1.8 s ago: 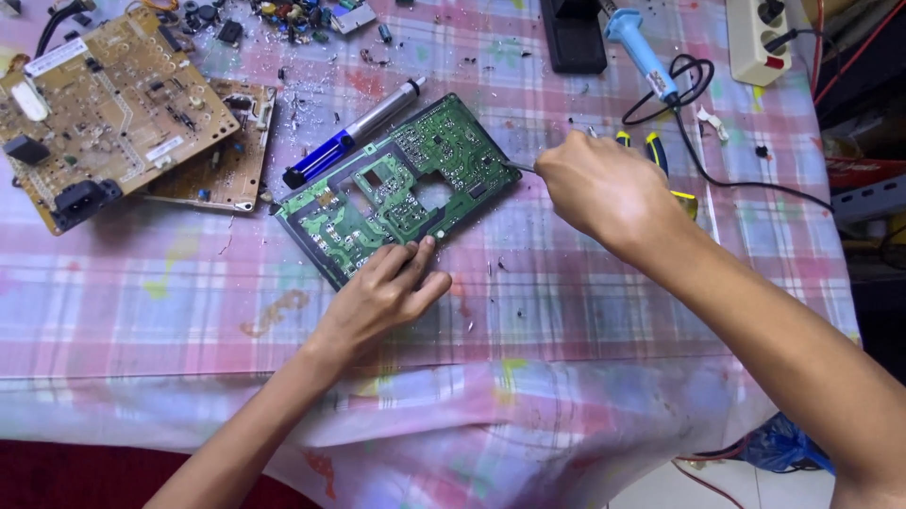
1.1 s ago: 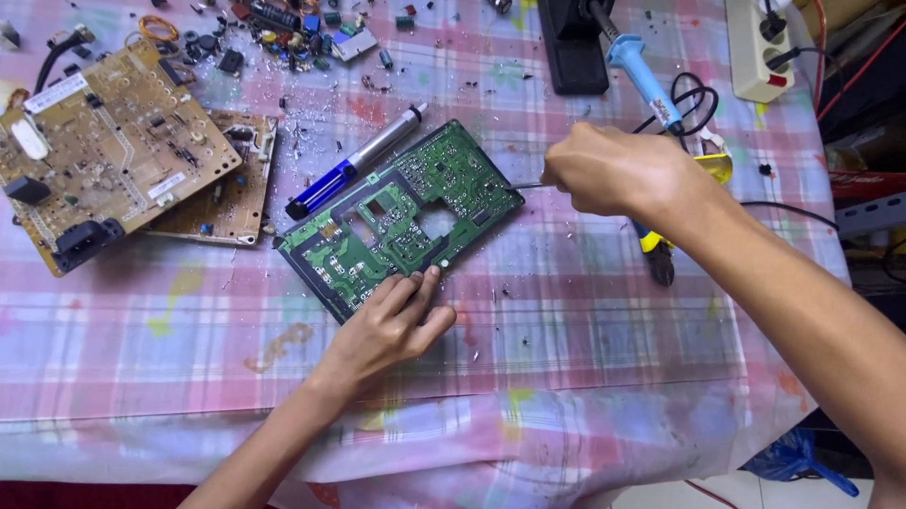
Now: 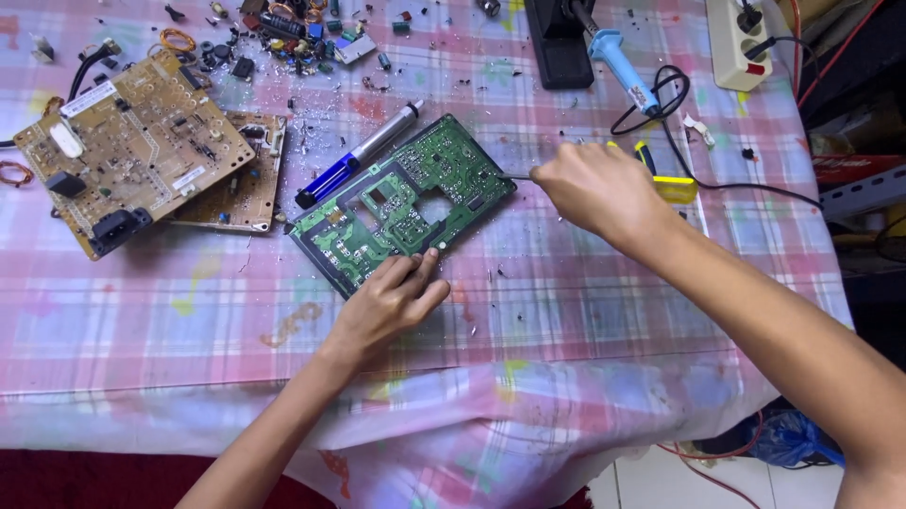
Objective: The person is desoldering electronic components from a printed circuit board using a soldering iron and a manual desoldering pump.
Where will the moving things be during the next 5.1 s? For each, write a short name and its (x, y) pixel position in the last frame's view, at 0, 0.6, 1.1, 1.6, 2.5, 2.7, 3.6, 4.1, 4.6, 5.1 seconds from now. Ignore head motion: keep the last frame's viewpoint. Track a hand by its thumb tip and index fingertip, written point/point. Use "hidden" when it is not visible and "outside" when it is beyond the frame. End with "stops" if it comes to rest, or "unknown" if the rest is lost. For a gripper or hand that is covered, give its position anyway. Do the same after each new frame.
green circuit board: (403, 206) (403, 206) (403, 206) (403, 206) (403, 206) (403, 206) (421, 200) (445, 218) (505, 183) (505, 188)
yellow-handled screwdriver: (602, 182) (599, 171) (602, 162) (605, 146) (601, 162) (601, 160) (603, 195) (537, 226) (567, 171) (531, 152)
left hand: (435, 272)/(429, 286) (432, 273)/(426, 287) (435, 274)/(428, 286) (433, 275)/(427, 286) (437, 275)/(426, 287) (437, 274)/(427, 286) (480, 247)/(484, 234) (415, 250)/(388, 221) (481, 330)/(478, 312) (509, 278)/(511, 255)
right hand: (568, 178)/(555, 189) (554, 189)/(544, 189) (567, 172)/(556, 187) (574, 158)/(572, 176) (565, 173)/(562, 181) (567, 173)/(566, 180) (562, 180)/(549, 177) (501, 203)/(516, 178) (529, 171)/(541, 138) (499, 149)/(500, 120)

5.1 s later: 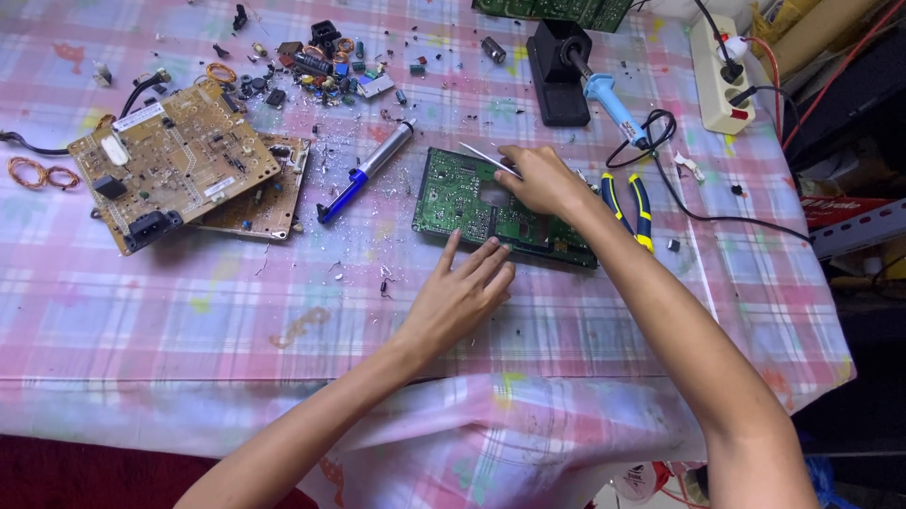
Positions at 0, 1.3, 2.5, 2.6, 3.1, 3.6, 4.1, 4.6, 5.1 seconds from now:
yellow-handled screwdriver: (531, 180) (514, 208) (505, 194) (506, 204) (505, 194) (515, 210) (504, 206) (499, 202) (499, 200)
left hand: (508, 292)/(509, 269) (516, 276)/(514, 280) (511, 276)/(507, 291) (511, 275)/(507, 290) (516, 274)/(510, 287) (512, 272)/(511, 280) (515, 274)/(514, 284) (515, 271)/(518, 283) (510, 274)/(509, 289)
right hand: (501, 176)/(503, 150) (476, 208)/(448, 207) (461, 195)/(459, 206) (463, 202)/(449, 212) (459, 194)/(449, 206) (478, 209)/(450, 206) (459, 201)/(445, 208) (455, 201)/(469, 217) (451, 198)/(466, 214)

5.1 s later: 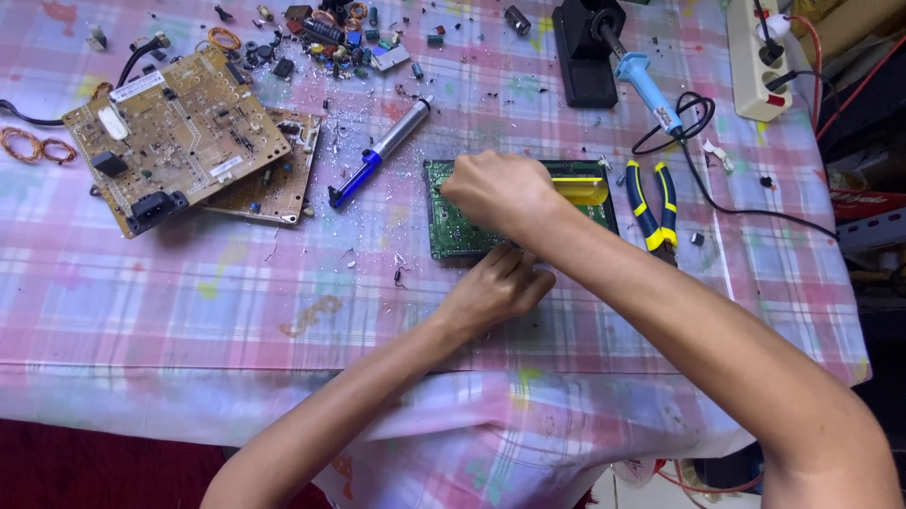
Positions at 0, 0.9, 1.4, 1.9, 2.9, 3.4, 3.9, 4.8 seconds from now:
yellow-handled screwdriver: (521, 188) (520, 187) (519, 187) (521, 192) (531, 138) (530, 126) stops
light blue soldering iron: (637, 76) (637, 76) (637, 76) (637, 76) (637, 76) (637, 76) (654, 68) (580, 103)
right hand: (471, 185)/(485, 202) (472, 188)/(483, 205) (471, 193)/(482, 208) (468, 194)/(477, 212) (510, 124)/(472, 112) (520, 109)/(522, 94) (678, 80)/(677, 85) (596, 114)/(600, 101)

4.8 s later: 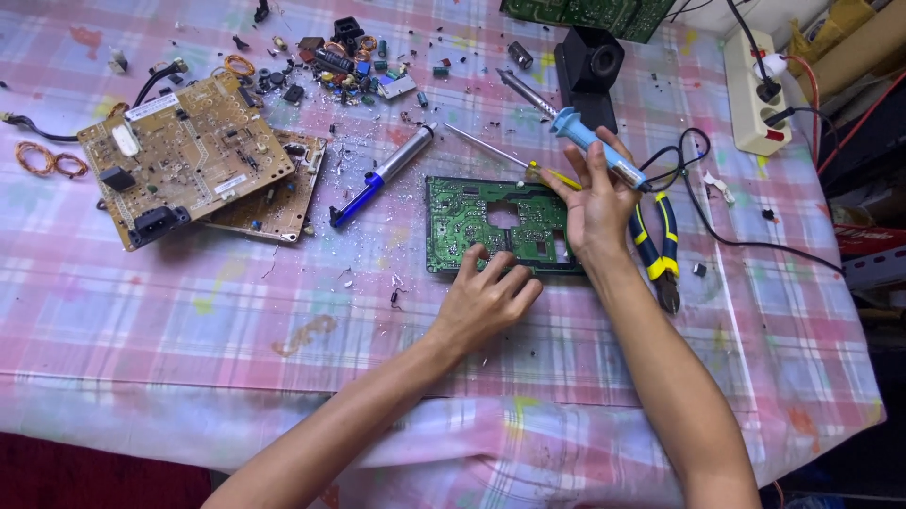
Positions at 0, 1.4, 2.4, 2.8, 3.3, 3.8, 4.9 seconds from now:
light blue soldering iron: (578, 131) (586, 145) (587, 149) (584, 148) (588, 147) (588, 157) (554, 152)
blue and silver desoldering pump: (381, 175) (307, 80) (344, 129) (344, 124) (373, 106) (385, 122) (371, 114)
left hand: (533, 277)/(522, 290) (269, 37)/(272, 17) (319, 71)/(360, 103) (338, 87)/(306, 64) (396, 102)/(387, 88) (408, 123)/(387, 85) (392, 109)/(371, 88)
right hand: (594, 143)/(598, 130) (621, 154)/(619, 144) (624, 154)/(614, 146) (622, 155)/(614, 147) (625, 153)/(616, 147) (629, 153)/(618, 155) (590, 131)/(576, 144)

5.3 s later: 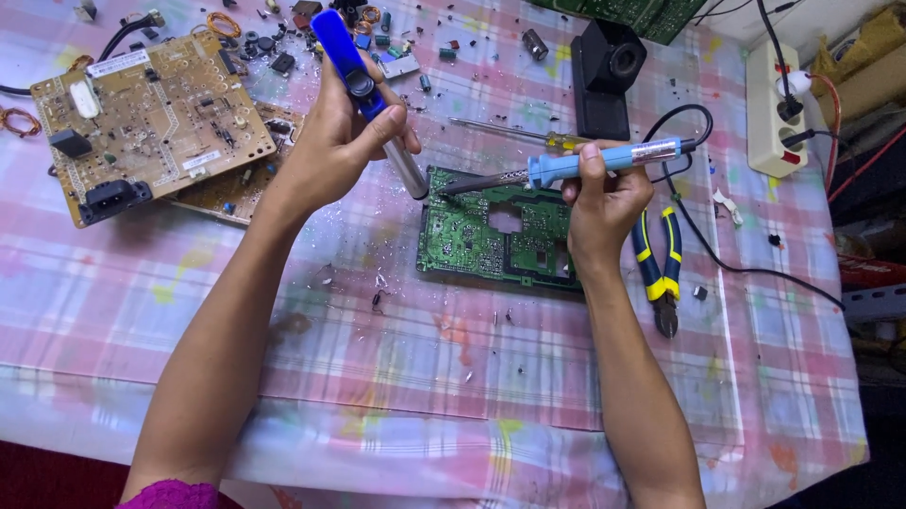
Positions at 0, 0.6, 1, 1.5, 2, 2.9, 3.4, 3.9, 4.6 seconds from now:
light blue soldering iron: (555, 168) (553, 167) (545, 160) (546, 154) (547, 153) (520, 222) (484, 276) (514, 254) (543, 224)
blue and silver desoldering pump: (375, 109) (378, 110) (377, 114) (378, 111) (363, 97) (349, 89) (363, 100) stops
left hand: (401, 108)/(383, 79) (404, 110)/(385, 81) (404, 111)/(385, 84) (406, 112)/(388, 83) (389, 92)/(369, 67) (375, 75)/(349, 51) (390, 97)/(363, 64) (388, 97)/(366, 70) (385, 91)/(357, 57)
right hand: (590, 144)/(581, 157) (588, 144)/(579, 158) (572, 134)/(565, 144) (568, 131)/(568, 137) (565, 133)/(563, 139) (527, 222)/(529, 219) (477, 305)/(485, 292) (527, 258)/(531, 259) (574, 215)/(569, 223)

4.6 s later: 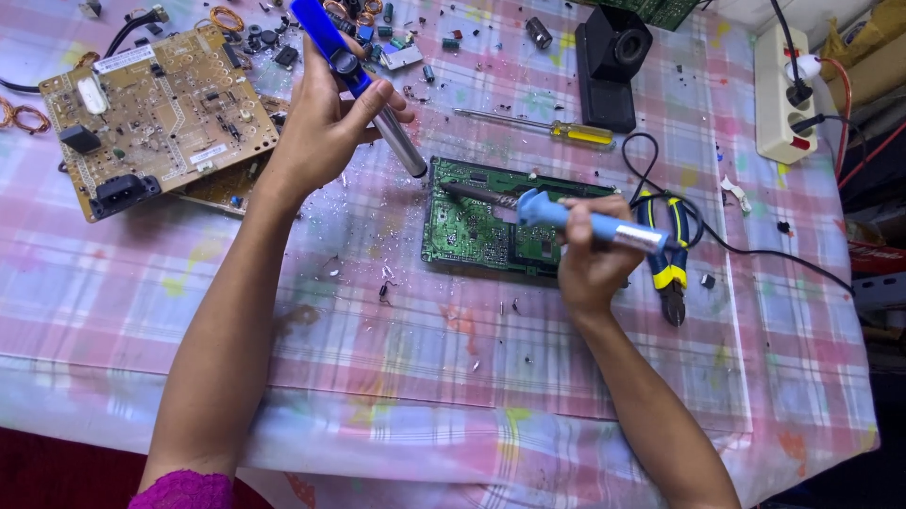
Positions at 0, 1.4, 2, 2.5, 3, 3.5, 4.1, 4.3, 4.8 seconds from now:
light blue soldering iron: (548, 213) (489, 267) (495, 262) (540, 223) (574, 203) (562, 205) (545, 206) stops
blue and silver desoldering pump: (367, 91) (357, 82) (375, 94) (378, 99) (403, 113) (382, 96) (374, 88) (371, 87) (357, 84)
left hand: (388, 82)/(359, 49) (382, 76)/(353, 38) (403, 103)/(379, 65) (404, 109)/(380, 71) (432, 126)/(416, 88) (412, 101)/(393, 74) (407, 92)/(383, 60) (405, 90)/(381, 60) (383, 70)/(359, 48)
right hand: (579, 204)/(574, 212) (487, 292)/(485, 278) (558, 289)/(487, 291) (567, 219)/(559, 218) (608, 205)/(600, 206) (597, 200)/(584, 205) (576, 201)/(566, 205) (577, 199)/(568, 203) (579, 194)/(570, 204)

